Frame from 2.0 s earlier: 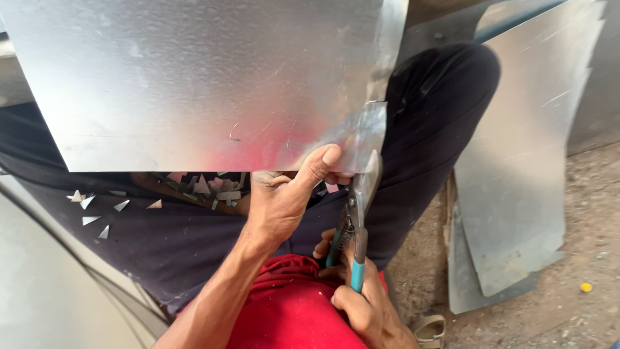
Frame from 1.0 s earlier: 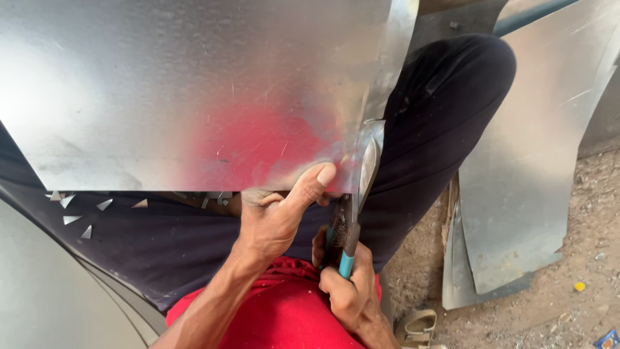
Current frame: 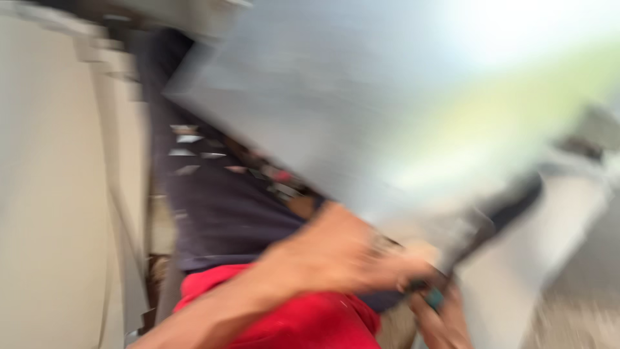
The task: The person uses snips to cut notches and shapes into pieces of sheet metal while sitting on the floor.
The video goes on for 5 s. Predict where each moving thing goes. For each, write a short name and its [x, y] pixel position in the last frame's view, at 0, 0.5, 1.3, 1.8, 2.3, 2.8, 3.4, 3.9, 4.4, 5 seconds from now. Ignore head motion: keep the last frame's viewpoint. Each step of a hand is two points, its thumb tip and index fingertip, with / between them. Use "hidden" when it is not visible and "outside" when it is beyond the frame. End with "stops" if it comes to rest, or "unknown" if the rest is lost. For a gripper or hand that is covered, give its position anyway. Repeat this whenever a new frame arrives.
tin snips with teal handles: [448, 271] [352, 199] [344, 188] [324, 203] [323, 191] [390, 247] [418, 256] [409, 243] [410, 233] [399, 239]
metal sheet with crinkled edge and V-notch: [417, 102] [370, 19] [338, 35] [342, 33] [353, 32] [378, 15] outside [389, 57] [382, 70] [377, 79]
left hand: [353, 198]/[355, 188] [266, 158]/[258, 115] [248, 172]/[244, 123] [266, 155]/[263, 115] [271, 148]/[269, 110] [288, 134]/[292, 96] [269, 75]/[305, 58] [417, 171]/[417, 175] [428, 173]/[430, 180] [423, 173]/[421, 171]
right hand: [422, 295]/[419, 276] [369, 270]/[340, 229] [364, 244]/[358, 241] [319, 279]/[306, 229] [307, 247]/[303, 242] [370, 304]/[359, 284] [383, 294]/[380, 278] [380, 290]/[372, 249] [378, 280]/[378, 244] [370, 279]/[364, 263]

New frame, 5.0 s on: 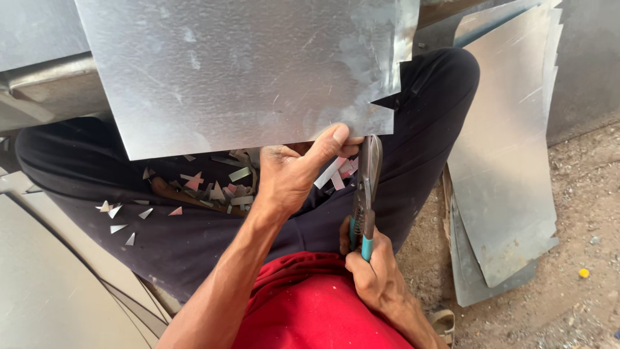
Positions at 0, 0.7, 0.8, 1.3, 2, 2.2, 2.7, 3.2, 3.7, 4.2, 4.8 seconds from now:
tin snips with teal handles: [365, 202] [324, 219] [310, 214] [306, 194] [337, 201] [349, 203] [366, 192] [334, 184] [244, 199] [218, 174] [371, 178]
metal sheet with crinkled edge and V-notch: [247, 63] [273, 68] [264, 71] [271, 52] outside outside [318, 179] stops
left hand: [343, 136]/[345, 130] [192, 180]/[190, 166] [208, 183]/[205, 164] [216, 187]/[199, 172] [530, 237]/[540, 220] [584, 300]/[565, 290] outside outside [84, 228]/[81, 212] [35, 257]/[30, 255] [87, 143]/[121, 137]
right hand: [354, 255]/[345, 241] [351, 276]/[331, 248] [340, 274]/[318, 242] [338, 247]/[339, 242] [337, 256]/[334, 254] [346, 250]/[336, 250] [361, 238]/[352, 236] [349, 232]/[338, 228] [286, 239]/[265, 215] [265, 196]/[271, 188] [379, 224]/[372, 221]

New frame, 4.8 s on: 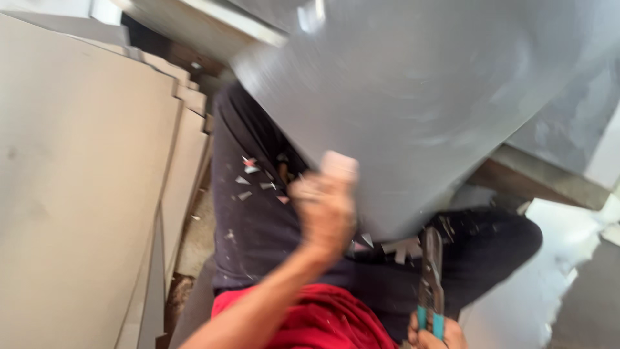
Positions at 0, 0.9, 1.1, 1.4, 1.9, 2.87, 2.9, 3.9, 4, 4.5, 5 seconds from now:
tin snips with teal handles: [431, 289] [372, 238] [373, 239] [377, 252] [444, 270] [401, 289] [405, 288] [379, 223] [377, 221] [368, 209] [428, 283]
metal sheet with dented edge and pale patch: [417, 87] [448, 140] [450, 141] [455, 139] [416, 131] [421, 115] [421, 111] [398, 98] [399, 95] [402, 93] [419, 95]
left hand: [347, 154]/[347, 159] [361, 169]/[365, 167] [364, 167]/[366, 167] [368, 94]/[350, 137] [478, 209]/[469, 209] [377, 146]/[368, 145] [358, 138]/[349, 137] [336, 175]/[338, 175] [337, 177]/[337, 178] [339, 183]/[335, 184] [351, 147]/[360, 132]
right hand: [421, 334]/[414, 327] [360, 289]/[353, 277] [359, 283]/[352, 280] [376, 301]/[369, 294] [417, 318]/[404, 289] [405, 332]/[386, 299] [409, 332]/[389, 295] [384, 269]/[374, 259] [382, 272]/[370, 253] [374, 250]/[370, 243] [416, 320]/[406, 311]

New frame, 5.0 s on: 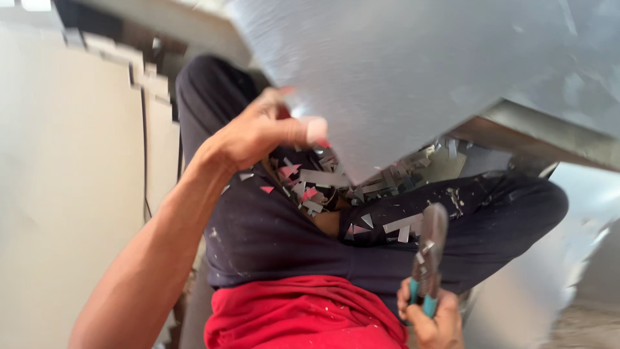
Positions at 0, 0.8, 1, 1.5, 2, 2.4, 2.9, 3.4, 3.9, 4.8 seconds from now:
tin snips with teal handles: [427, 264] [440, 205] [445, 206] [419, 236] [419, 205] [409, 201] [410, 253] [376, 227] [392, 234] [335, 222]
metal sheet with dented edge and pale patch: [407, 63] [407, 64] [411, 67] [385, 46] [357, 60] [351, 59] [376, 80] [372, 78] outside [361, 53]
left hand: [324, 144]/[335, 119] [470, 165]/[465, 157] [473, 166]/[470, 159] [451, 148]/[444, 145] [446, 156]/[441, 149] [454, 158]/[438, 148] [333, 160]/[328, 158] [332, 197]/[322, 156] [390, 130]/[379, 116] [275, 174]/[278, 146]
right hand: [415, 304]/[405, 294] [410, 249]/[400, 218] [412, 248]/[405, 238] [405, 288]/[388, 249] [399, 262]/[388, 226] [383, 246]/[376, 241] [425, 302]/[402, 264] [398, 282]/[379, 259] [396, 263]/[391, 259] [341, 279]/[326, 257]

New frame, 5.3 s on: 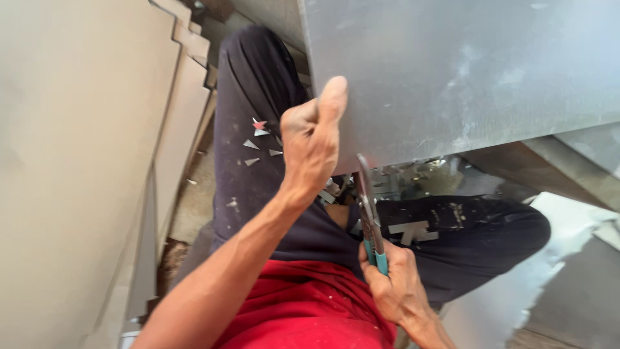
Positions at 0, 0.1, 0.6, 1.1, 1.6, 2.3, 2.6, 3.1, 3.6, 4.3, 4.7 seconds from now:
tin snips with teal handles: [370, 218] [358, 216] [402, 248] [384, 230] [393, 216] [391, 239] [393, 224] [387, 235] [390, 177] [449, 218] [420, 253]
metal sheet with dented edge and pale patch: [465, 73] [450, 67] [369, 71] [366, 75] [347, 54] [400, 68] [424, 76] [395, 74] [416, 14] [431, 39] [431, 39]
left hand: [335, 86]/[322, 134] [320, 93]/[311, 141] [452, 160]/[449, 157] [464, 167]/[464, 160] [438, 144]/[431, 142] [439, 159]/[438, 154] [497, 186]/[493, 181] [455, 156]/[449, 153] [331, 152]/[313, 95] [390, 163]/[393, 150] [360, 134]/[363, 101]
right hand: [370, 265]/[367, 264] [375, 264]/[374, 262] [411, 296]/[400, 243] [408, 270]/[401, 224] [433, 258]/[441, 243] [406, 280]/[399, 251] [417, 268]/[410, 247] [403, 283]/[390, 255] [396, 247]/[366, 201] [446, 264]/[437, 253] [423, 296]/[415, 288]

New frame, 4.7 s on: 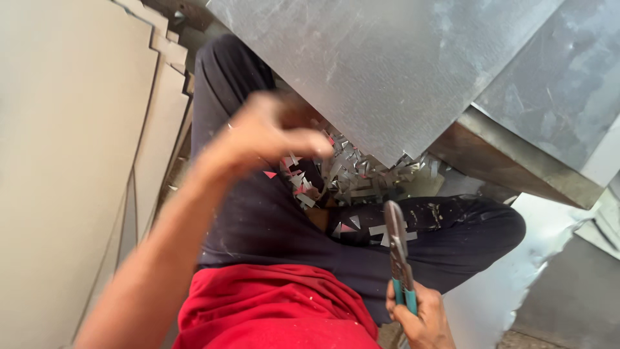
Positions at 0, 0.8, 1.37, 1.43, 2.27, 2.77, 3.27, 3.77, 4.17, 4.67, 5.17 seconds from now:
tin snips with teal handles: [399, 260] [345, 196] [354, 286] [354, 286] [354, 286] [376, 297] [412, 303] [380, 198] [397, 194] [431, 263] [404, 243]
metal sheet with dented edge and pale patch: [387, 58] [491, 72] [517, 98] [509, 120] outside [555, 275] stops
dark metal sheet with bluish smudges: [552, 92] [552, 92] [552, 92] [552, 92] [552, 92] [413, 15] [589, 88] [472, 80] [457, 102] [459, 73] [509, 114]
left hand: [317, 148]/[319, 115] [326, 132]/[301, 113] [431, 236]/[420, 229] [441, 254]/[431, 242] outside outside [316, 108]/[301, 99] [304, 170]/[301, 159] [317, 183]/[291, 177] [359, 126]/[352, 162] [395, 161]/[397, 158]
right hand: [399, 304]/[391, 297] [351, 244]/[344, 232] [465, 308]/[505, 299] [474, 317]/[524, 307] unknown

